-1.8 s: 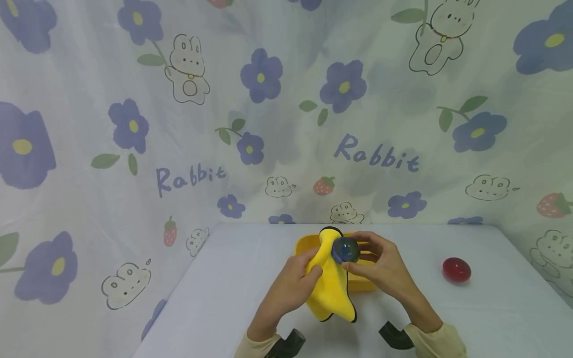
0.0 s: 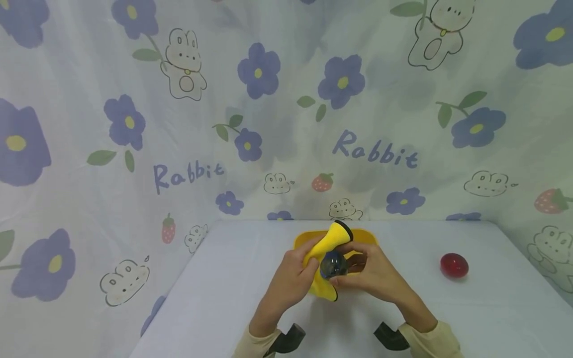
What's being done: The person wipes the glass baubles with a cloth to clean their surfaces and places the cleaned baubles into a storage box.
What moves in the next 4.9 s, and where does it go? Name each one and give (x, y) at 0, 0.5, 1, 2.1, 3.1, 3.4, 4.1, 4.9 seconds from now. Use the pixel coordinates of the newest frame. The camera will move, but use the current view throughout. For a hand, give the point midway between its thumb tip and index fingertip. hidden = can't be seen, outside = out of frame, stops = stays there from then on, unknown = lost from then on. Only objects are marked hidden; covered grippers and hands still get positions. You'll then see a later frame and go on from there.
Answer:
yellow cloth with dark trim: (320, 260) (317, 267) (328, 273) (323, 265) (321, 258) (316, 266) (324, 274) (323, 260)
blue glass bauble: (333, 265) (334, 259) (339, 248) (343, 248) (333, 264) (333, 261) (342, 249) (342, 251)
left hand: (312, 249) (311, 249) (315, 253) (309, 249) (313, 251) (311, 254) (313, 261) (310, 251)
right hand: (323, 270) (325, 261) (331, 249) (333, 250) (321, 268) (323, 263) (332, 251) (332, 252)

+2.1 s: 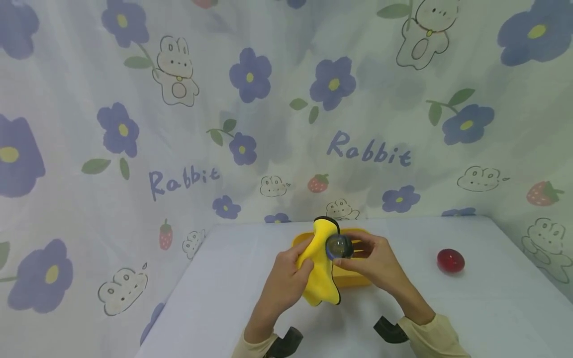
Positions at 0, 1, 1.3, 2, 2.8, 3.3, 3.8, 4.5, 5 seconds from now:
yellow cloth with dark trim: (320, 266) (317, 259) (312, 267) (321, 275) (318, 261) (317, 256) (313, 265) (323, 277) (323, 277)
blue glass bauble: (338, 248) (329, 264) (329, 262) (337, 249) (338, 251) (332, 260) (330, 262) (336, 247) (340, 244)
left hand: (305, 250) (309, 252) (307, 255) (309, 263) (306, 252) (308, 253) (306, 252) (311, 258) (312, 262)
right hand: (329, 250) (318, 269) (319, 264) (327, 251) (328, 253) (322, 265) (321, 265) (329, 250) (332, 246)

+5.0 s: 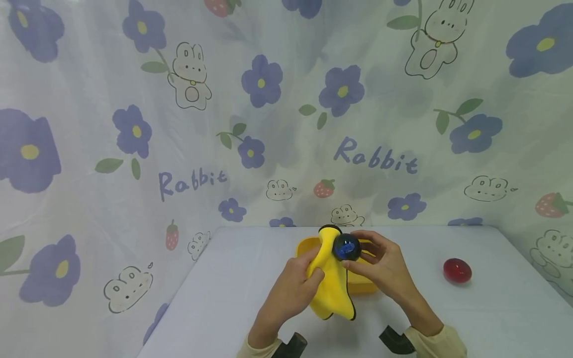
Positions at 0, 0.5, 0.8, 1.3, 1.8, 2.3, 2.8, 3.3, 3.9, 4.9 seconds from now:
yellow cloth with dark trim: (329, 279) (326, 271) (326, 265) (324, 259) (318, 272) (325, 279) (325, 279) (322, 273) (320, 263) (321, 276)
blue glass bauble: (346, 248) (346, 253) (344, 259) (336, 267) (334, 263) (338, 254) (340, 250) (342, 252) (335, 264) (336, 259)
left hand: (318, 264) (313, 256) (314, 255) (314, 254) (310, 254) (313, 261) (313, 265) (312, 260) stops
right hand: (338, 250) (335, 253) (333, 261) (326, 271) (326, 267) (331, 257) (332, 252) (332, 254) (323, 268) (326, 263)

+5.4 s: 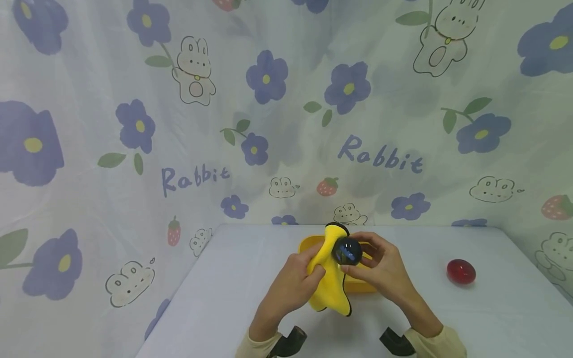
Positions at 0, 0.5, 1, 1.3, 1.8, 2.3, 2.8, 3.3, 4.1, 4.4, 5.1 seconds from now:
yellow cloth with dark trim: (329, 275) (327, 270) (326, 260) (326, 258) (322, 269) (327, 276) (329, 276) (326, 269) (320, 266) (320, 279) (327, 294)
blue glass bauble: (347, 252) (348, 251) (343, 259) (340, 262) (338, 263) (343, 257) (348, 252) (345, 257) (336, 268) (335, 264) (346, 256)
left hand: (319, 260) (317, 255) (316, 253) (317, 252) (315, 253) (319, 257) (319, 261) (315, 256) (315, 254) (315, 256) (310, 268)
right hand: (337, 254) (338, 252) (333, 262) (330, 267) (329, 267) (334, 259) (336, 254) (334, 259) (325, 272) (327, 268) (338, 259)

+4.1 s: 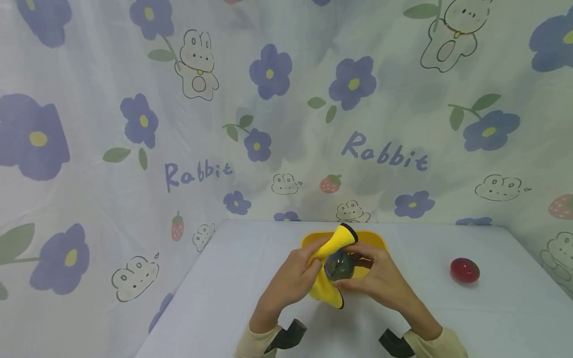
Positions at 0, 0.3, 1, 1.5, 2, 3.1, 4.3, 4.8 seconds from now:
yellow cloth with dark trim: (323, 264) (323, 277) (329, 291) (322, 320) (309, 334) (307, 334) (311, 337) (312, 337)
blue glass bauble: (339, 266) (339, 263) (350, 255) (365, 240) (356, 232) (340, 256) (337, 251) (337, 251)
left hand: (318, 252) (318, 253) (313, 266) (299, 297) (285, 316) (282, 323) (287, 329) (287, 327)
right hand: (328, 270) (330, 266) (341, 257) (356, 241) (347, 234) (330, 260) (419, 238) (476, 258)

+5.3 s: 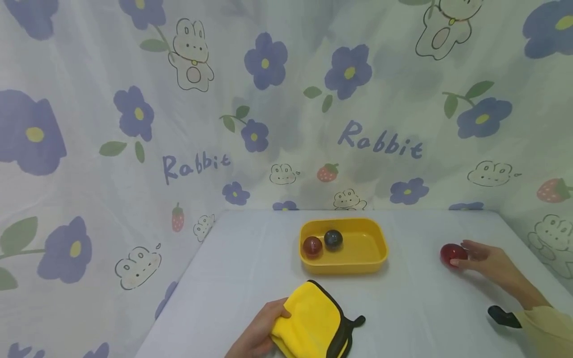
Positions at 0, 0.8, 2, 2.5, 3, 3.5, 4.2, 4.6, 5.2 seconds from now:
yellow cloth with dark trim: (312, 321) (312, 320) (323, 236) (327, 238) (335, 234) (330, 242) (336, 261) stops
bright red glass bauble: (454, 256) (441, 263) (373, 230) (354, 235) (346, 243) (343, 247) (348, 236) (349, 234) (351, 231)
left hand: (288, 312) (289, 307) (296, 221) (309, 226) (325, 231) (323, 235) (324, 240) stops
right hand: (453, 252) (435, 263) (364, 229) (344, 236) (333, 245) (329, 249) (336, 238) (338, 236) (340, 231)

